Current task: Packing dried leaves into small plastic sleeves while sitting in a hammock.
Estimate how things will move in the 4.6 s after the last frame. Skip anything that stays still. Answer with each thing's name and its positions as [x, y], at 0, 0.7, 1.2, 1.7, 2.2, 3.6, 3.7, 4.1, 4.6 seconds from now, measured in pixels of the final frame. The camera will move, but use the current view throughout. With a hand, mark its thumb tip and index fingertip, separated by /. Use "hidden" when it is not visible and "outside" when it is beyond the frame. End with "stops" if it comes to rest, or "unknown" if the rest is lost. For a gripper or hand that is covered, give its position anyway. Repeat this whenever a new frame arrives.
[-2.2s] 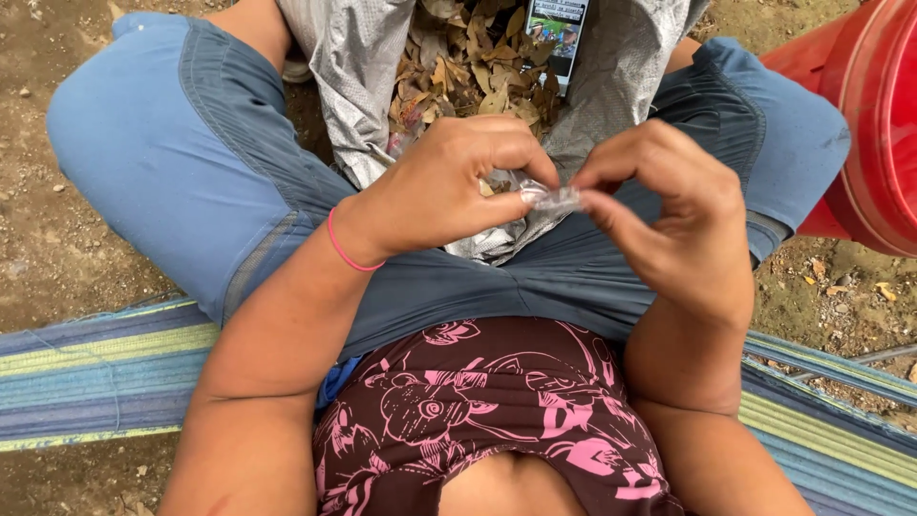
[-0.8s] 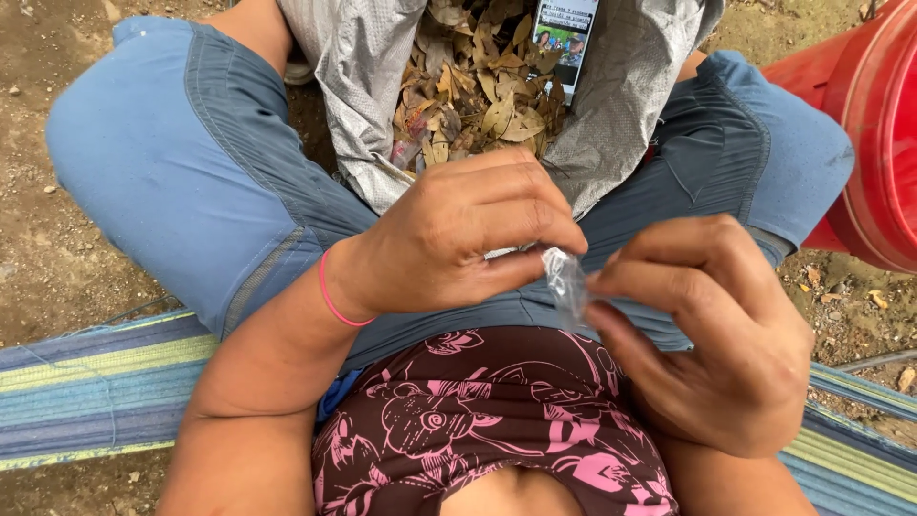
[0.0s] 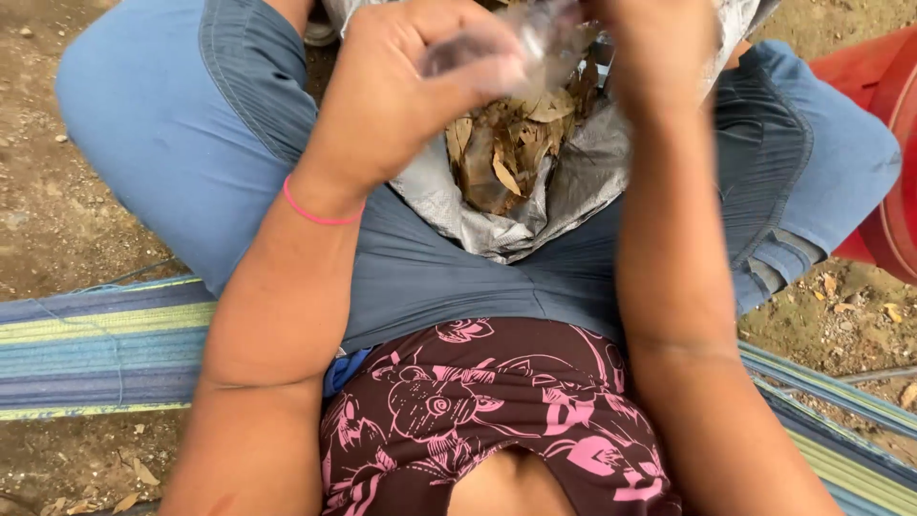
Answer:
clear plastic sleeve: [516, 50] [455, 96] [472, 113] [483, 115] [488, 124] [467, 149] [454, 132] [454, 114] [450, 114]
bunch of dried brown leaves: hidden [538, 43] [662, 4] [636, 25] [694, 8] [529, 33] hidden hidden hidden
left hand: [527, 67]/[523, 67] [527, 30]/[530, 5] [540, 32]/[531, 39] [562, 64]/[548, 69] [575, 96]/[556, 102] [561, 83]/[557, 65] [537, 41]/[537, 36] [529, 38]/[527, 13] outside
right hand: [586, 5]/[585, 12] [544, 25]/[553, 39] outside/[726, 1] [667, 2]/[684, 33] outside/[789, 34] outside [554, 18]/[539, 29] [537, 39]/[536, 43] [569, 14]/outside

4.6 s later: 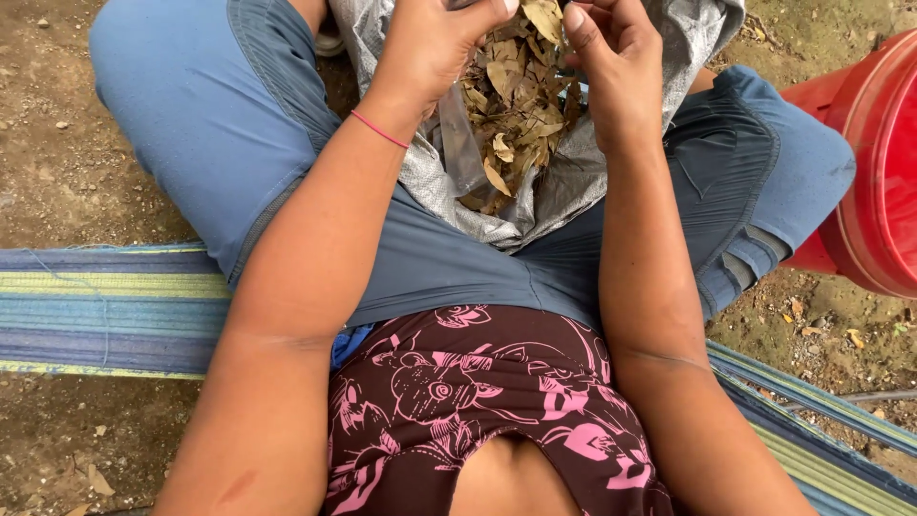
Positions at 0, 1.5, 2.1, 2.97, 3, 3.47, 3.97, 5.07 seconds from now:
clear plastic sleeve: [453, 107] [451, 113] [479, 89] [492, 108] [491, 111] [499, 122] [501, 88] [505, 74]
dried tan leaves: hidden hidden [597, 15] [513, 65] [512, 70] hidden hidden hidden
left hand: [513, 5]/outside [523, 16]/[513, 1] [555, 78]/[547, 79] [548, 107]/[542, 93] [543, 107]/[552, 92] [544, 94]/[538, 111] [530, 87]/[524, 121] [531, 68]/[532, 76]
right hand: [565, 19]/[566, 9] [493, 124]/[487, 131] [631, 2]/[626, 15] [556, 43]/[554, 44] [566, 43]/[564, 62] [528, 73]/[521, 79] unknown

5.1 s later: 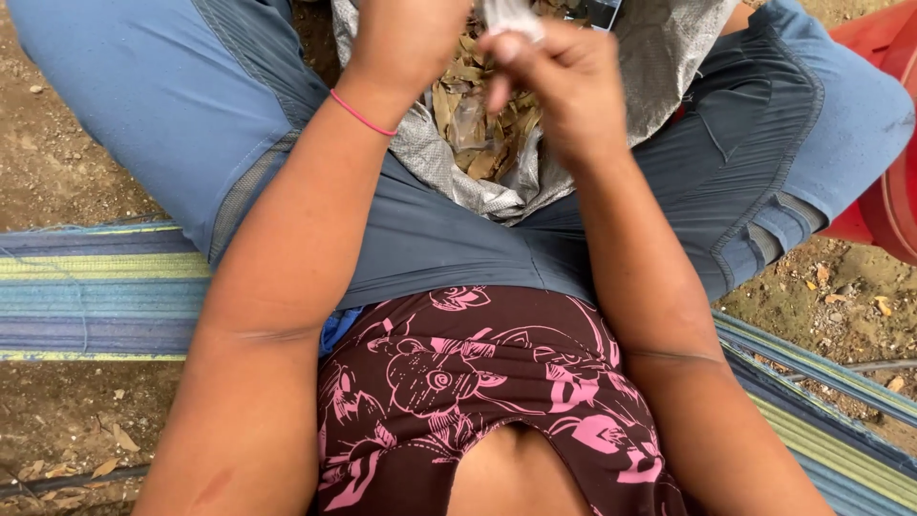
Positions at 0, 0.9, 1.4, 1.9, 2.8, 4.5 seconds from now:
clear plastic sleeve: [507, 17] [520, 56] hidden hidden hidden hidden
clear plastic sleeve: hidden hidden hidden hidden [462, 93] [557, 88]
left hand: [538, 8]/[539, 19] [554, 11]/[557, 30] [610, 1]/[644, 6] outside/[537, 52] [576, 28]/[557, 49] [581, 69]/[544, 86]
right hand: [499, 41]/[483, 45] outside unknown

